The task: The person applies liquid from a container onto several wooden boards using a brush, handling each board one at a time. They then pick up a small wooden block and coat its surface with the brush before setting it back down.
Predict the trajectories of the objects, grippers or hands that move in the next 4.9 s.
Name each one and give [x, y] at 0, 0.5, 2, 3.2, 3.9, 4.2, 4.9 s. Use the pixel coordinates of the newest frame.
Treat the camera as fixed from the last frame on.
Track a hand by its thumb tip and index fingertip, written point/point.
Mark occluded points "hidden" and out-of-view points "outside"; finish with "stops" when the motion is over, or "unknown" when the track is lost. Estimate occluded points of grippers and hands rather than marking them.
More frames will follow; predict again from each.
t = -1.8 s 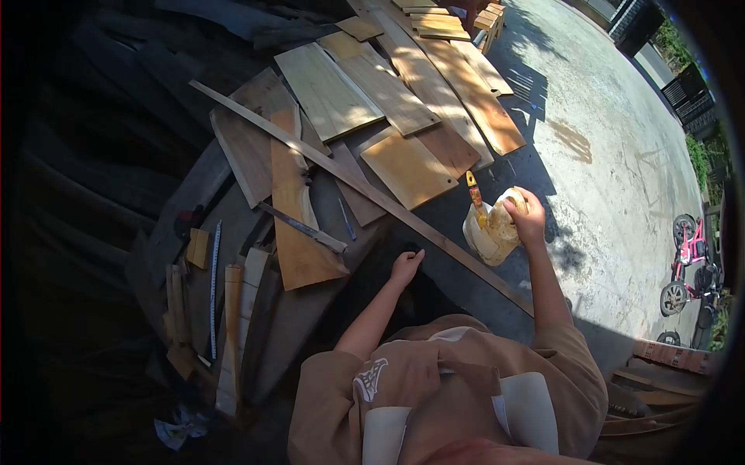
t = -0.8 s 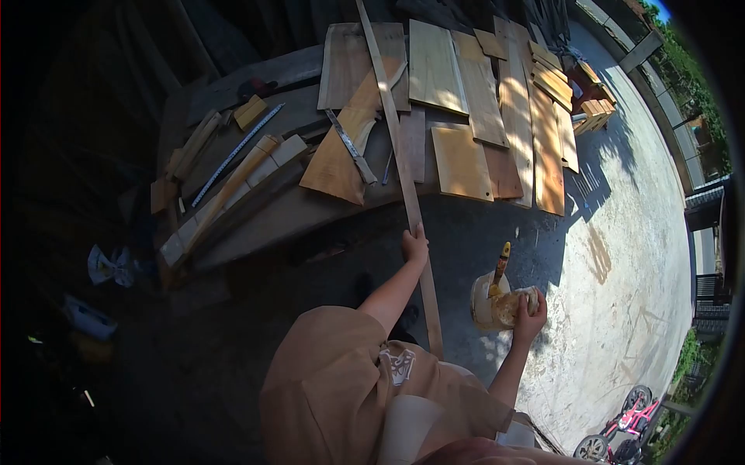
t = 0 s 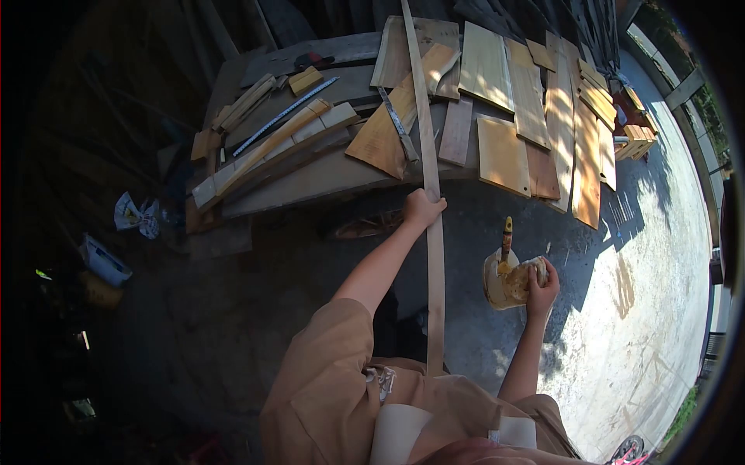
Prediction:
cut white plastic jug: [511, 280] [483, 289] [463, 148] [358, 131] [360, 133] [364, 126] [373, 125]
yellow-handled paintbrush: [506, 242] [478, 251] [446, 119] [373, 106] [371, 105] [386, 103] [392, 110]
long thin wooden strip: [432, 186] [399, 202] [292, 106] [295, 83] stops
long metal blade with handle: [398, 124] [398, 124] [398, 124] [398, 124] [378, 94] [357, 83] [357, 83]
left hand: [444, 201]/[426, 200] [411, 202]/[392, 197] [255, 165]/[244, 162] [338, 133]/[320, 134] [346, 142]/[335, 144] [353, 138]/[343, 136] [365, 132]/[355, 128]
right hand: [531, 268]/[541, 259] [502, 276]/[512, 266] [470, 134]/[479, 124] [418, 131]/[427, 137] [378, 87]/[384, 96] [389, 75]/[389, 80] [391, 113]/[390, 112]

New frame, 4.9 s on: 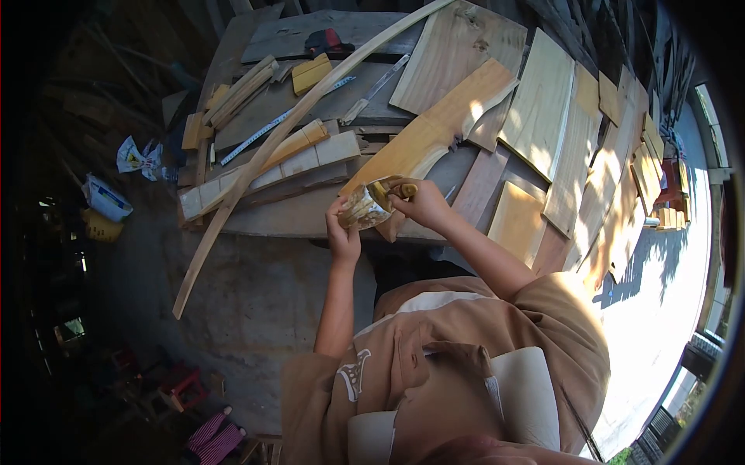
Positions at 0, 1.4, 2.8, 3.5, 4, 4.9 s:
cut white plastic jug: [368, 205] [382, 191] [382, 192] [380, 195] [377, 189] [381, 189]
yellow-handled paintbrush: [396, 191] [509, 78] [483, 80] [499, 63] [453, 121] [445, 133]
left hand: [355, 214]/[345, 204] [367, 212]/[347, 208] [370, 215]/[352, 198] [367, 220]/[344, 214] [366, 212]/[348, 204] [371, 208]/[353, 206]
right hand: [392, 199]/[393, 190] [512, 76]/[513, 76] [471, 96]/[473, 91] [500, 63]/[492, 50] [440, 119]/[432, 112] [430, 138]/[422, 124]

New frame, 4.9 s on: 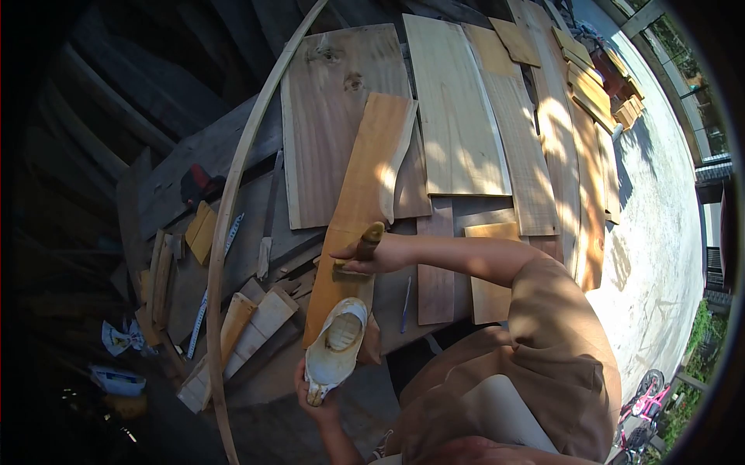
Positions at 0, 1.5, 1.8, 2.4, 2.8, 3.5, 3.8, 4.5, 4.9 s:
cut white plastic jug: [334, 349] [292, 379] [292, 374] [294, 376] [293, 376] [280, 405] [275, 407] stops
yellow-handled paintbrush: [363, 251] [367, 171] [340, 298] [406, 174] [367, 301] [372, 261] [344, 307] [355, 255] [333, 383]
left hand: [335, 381]/[319, 379] [303, 406]/[272, 402] [301, 401]/[286, 401] [306, 404]/[285, 399] [305, 402]/[283, 397] [293, 426]/[274, 421] [284, 424]/[268, 421] [278, 421]/[265, 421] [278, 421]/[265, 421]
right hand: [350, 272]/[332, 254] [372, 172]/[355, 150] [340, 299]/[318, 285] [396, 175]/[389, 154] [369, 301]/[344, 288] [362, 265]/[356, 246] [345, 306]/[321, 293] [342, 257]/[338, 236] [333, 385]/[311, 380]

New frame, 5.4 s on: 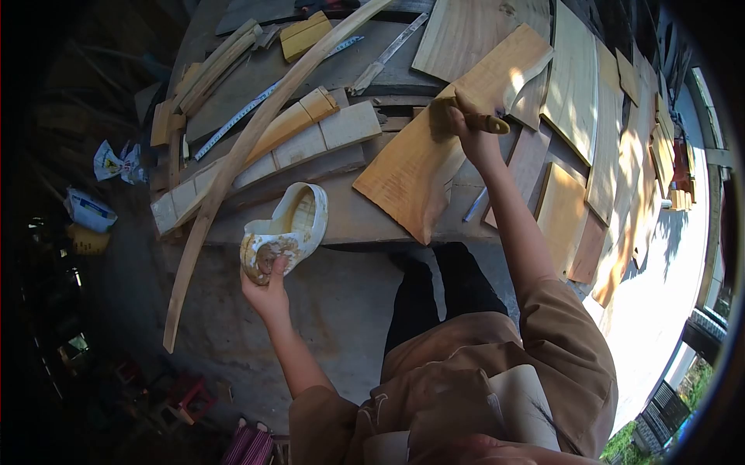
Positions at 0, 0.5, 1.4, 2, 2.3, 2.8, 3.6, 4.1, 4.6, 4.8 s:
cut white plastic jug: [283, 234] [285, 233] [288, 233] [332, 230] [493, 218] [533, 158] [469, 120] [464, 128] stops
yellow-handled paintbrush: [466, 120] [407, 265] [421, 267] [520, 262] [613, 240] [561, 142] [525, 80] [525, 63] [505, 74] [529, 55]
left hand: [282, 257]/[262, 255] [281, 256]/[262, 256] [281, 257]/[258, 248] [319, 263]/[289, 243] [475, 241]/[454, 213] [538, 187]/[522, 157] [471, 139]/[445, 119] [454, 154]/[429, 139] [453, 155]/[432, 133] [449, 159]/[428, 148]
right hand: [454, 111]/[456, 95] [400, 262]/[380, 244] [420, 267]/[399, 245] [507, 262]/[504, 239] [614, 229]/[608, 200] [550, 159]/[539, 132] [520, 78]/[512, 70] [525, 62]/[513, 49] [497, 67]/[488, 61] [526, 48]/[518, 41]

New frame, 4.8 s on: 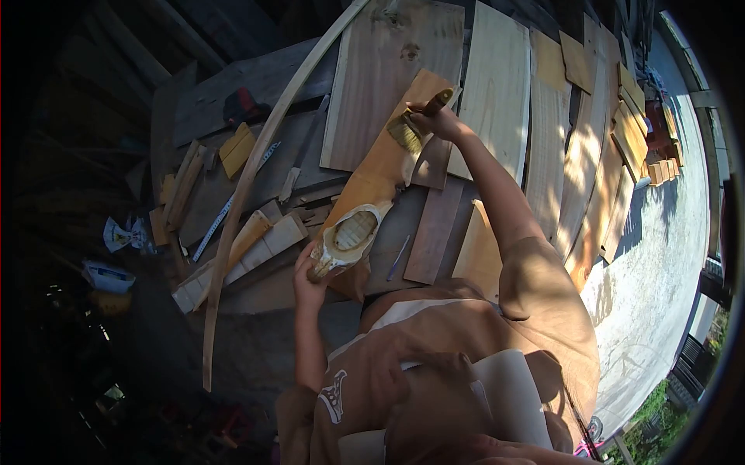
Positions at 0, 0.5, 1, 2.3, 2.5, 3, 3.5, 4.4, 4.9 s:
yellow-handled paintbrush: [420, 119] [402, 105] [414, 103] [411, 125] [398, 177] [441, 117] [392, 145] [419, 61] [385, 182]
left hand: [337, 268]/[321, 264] [337, 269]/[321, 255] [336, 268]/[321, 251] [341, 264]/[323, 247] [338, 264]/[324, 252] [335, 263]/[321, 249] stops
right hand: [413, 115]/[409, 105] [406, 98]/[403, 90] [414, 95]/[417, 87] [413, 122]/[413, 113] [396, 180]/[388, 161] [441, 121]/[437, 114] [395, 147]/[395, 138] [423, 63]/[423, 62] [388, 195]/[381, 186]

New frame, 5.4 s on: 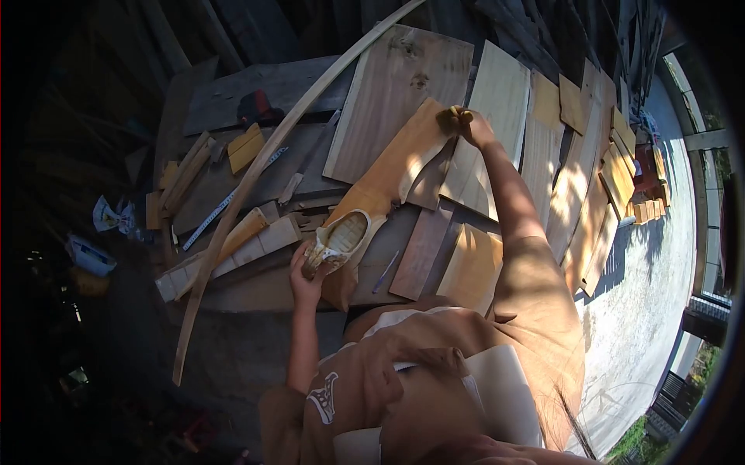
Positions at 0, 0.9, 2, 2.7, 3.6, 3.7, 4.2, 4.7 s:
cut white plastic jug: [336, 242] [335, 242] [336, 242] [335, 241] [332, 245] [326, 254] [295, 308] [259, 326]
yellow-handled paintbrush: [455, 119] [411, 190] [373, 182] [412, 129] [439, 108] [425, 126] [330, 279] [389, 174]
left hand: [328, 262]/[312, 246] [329, 263]/[312, 248] [331, 267]/[316, 254] [331, 265]/[316, 252] [330, 268]/[313, 253] [328, 279]/[310, 266] [303, 329]/[291, 333] [269, 341]/[258, 341]
right hand: [454, 122]/[450, 113] [403, 190]/[400, 183] [364, 188]/[360, 182] [411, 131]/[411, 129] [440, 103]/[440, 96] [424, 129]/[423, 120] [331, 285]/[320, 271] [383, 177]/[381, 163]

